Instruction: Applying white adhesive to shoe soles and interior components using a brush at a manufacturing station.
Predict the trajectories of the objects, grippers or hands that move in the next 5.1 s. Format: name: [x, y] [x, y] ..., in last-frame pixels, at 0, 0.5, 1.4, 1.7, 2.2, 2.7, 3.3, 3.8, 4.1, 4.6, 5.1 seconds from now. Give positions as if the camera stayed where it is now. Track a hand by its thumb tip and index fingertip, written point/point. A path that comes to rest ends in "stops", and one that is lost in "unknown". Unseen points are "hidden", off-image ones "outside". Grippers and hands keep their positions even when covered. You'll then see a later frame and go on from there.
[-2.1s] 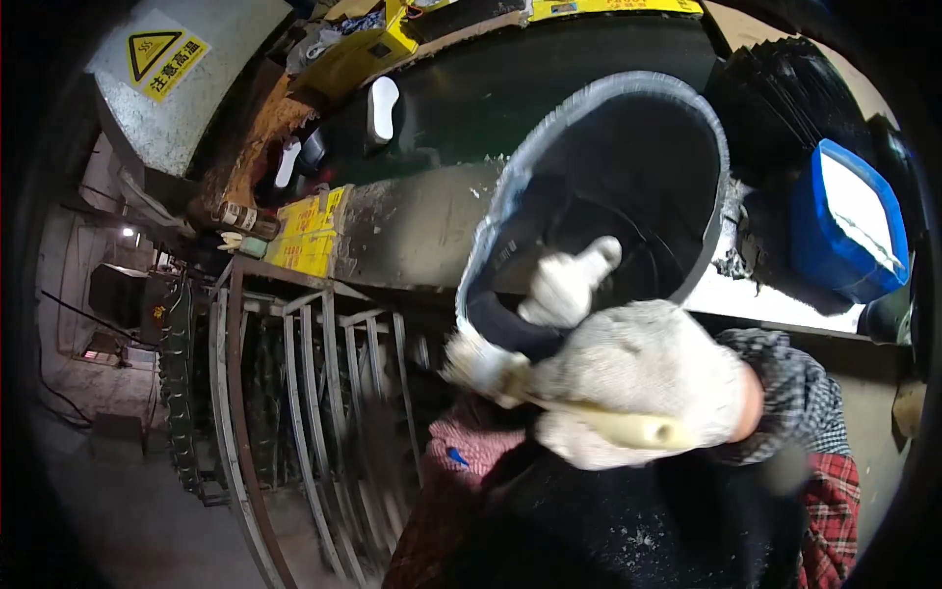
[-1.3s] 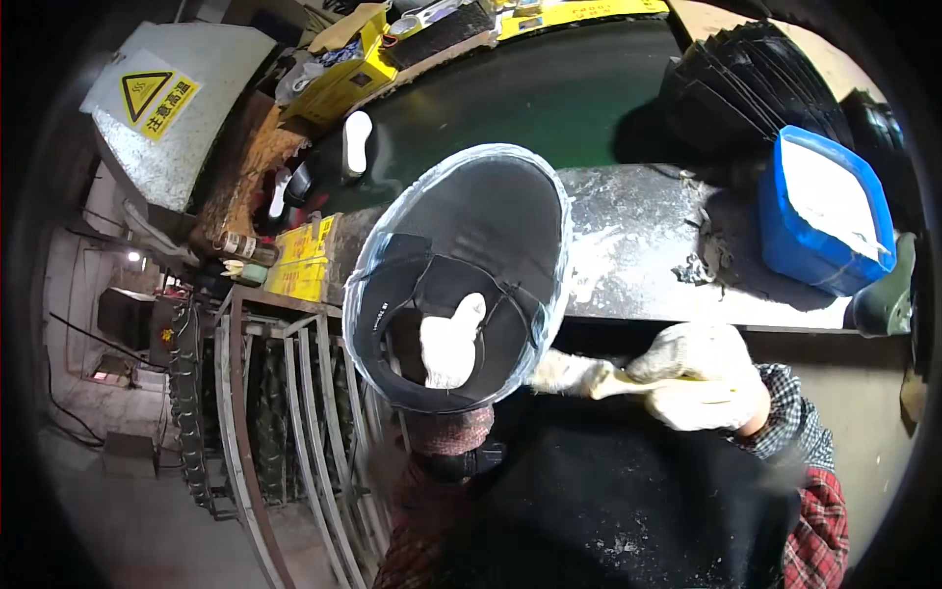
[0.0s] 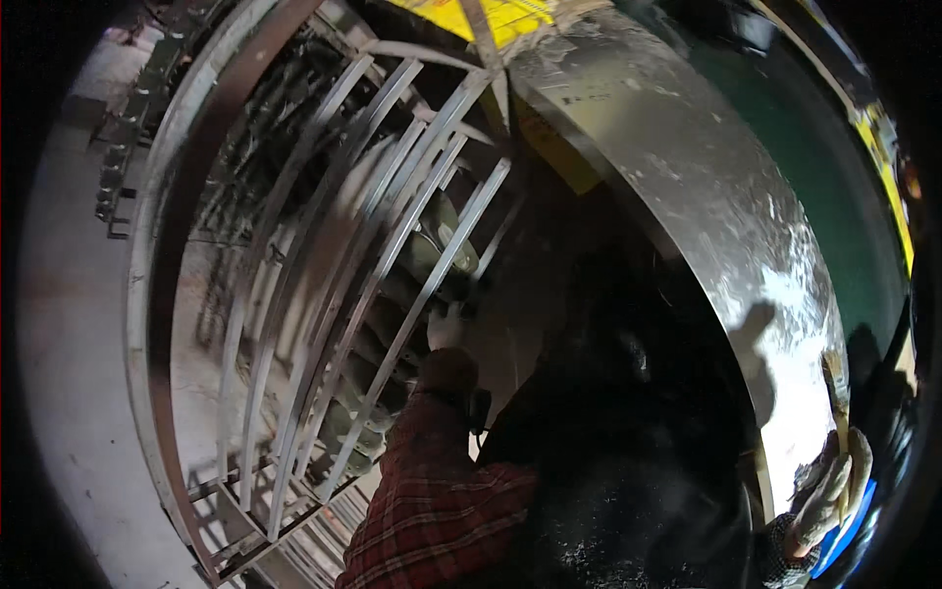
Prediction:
wooden-handled glue brush: [840, 420] [848, 421] hidden [823, 570] [809, 482] [871, 398] [760, 531] [844, 397] [760, 493] outside outside
green shoe last with white sole: hidden hidden [658, 253] [665, 281] [641, 297] [662, 332] [691, 315] [661, 327] [660, 294] [750, 52] [750, 52]
left hand: [464, 304]/[452, 301] [481, 230]/[487, 236] [725, 504]/[762, 414] [739, 420]/[743, 407] [645, 333]/[683, 391] [644, 354]/[687, 386] [705, 360]/[743, 403] [638, 331]/[680, 384] [681, 308]/[730, 362] [865, 275]/[859, 295] [905, 353]/[899, 349]

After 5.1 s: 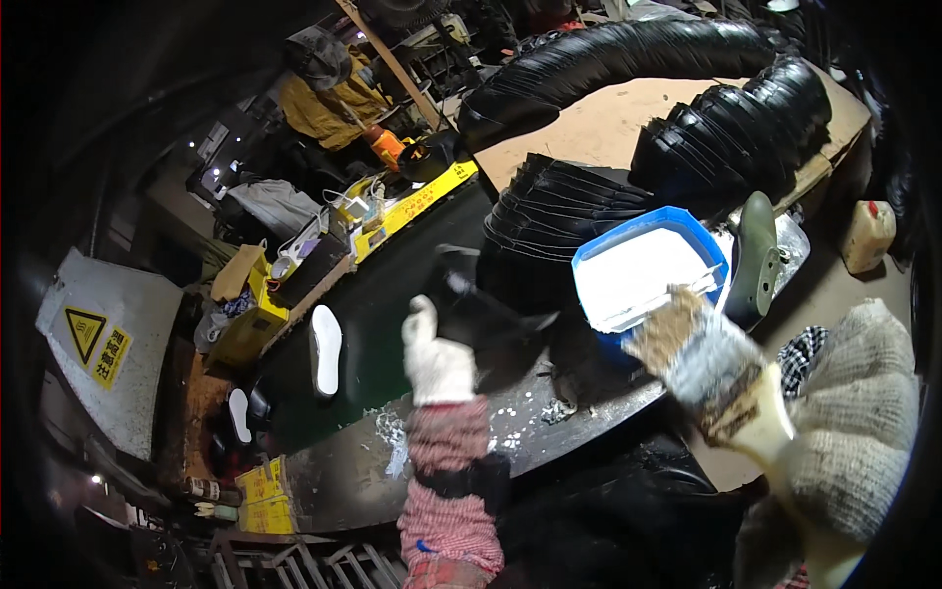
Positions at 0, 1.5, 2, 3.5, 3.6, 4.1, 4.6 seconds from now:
wooden-handled glue brush: [758, 420] [478, 443] [434, 413] [558, 445] [562, 436] [471, 444] [448, 458]
black rubber shoe upper: [486, 324] [449, 477] [453, 475] [328, 374] [300, 375] stops
left hand: [417, 304]/[433, 293] [453, 501]/[462, 505] [455, 489]/[469, 490] [348, 400]/[344, 399] [323, 428]/[331, 413] outside outside/[450, 588]
right hand: [718, 387]/[721, 353] [509, 452]/[493, 432] [444, 441]/[435, 425] [584, 459]/[570, 437] [587, 441]/[575, 430] [479, 456]/[476, 422] [451, 472]/[455, 447]

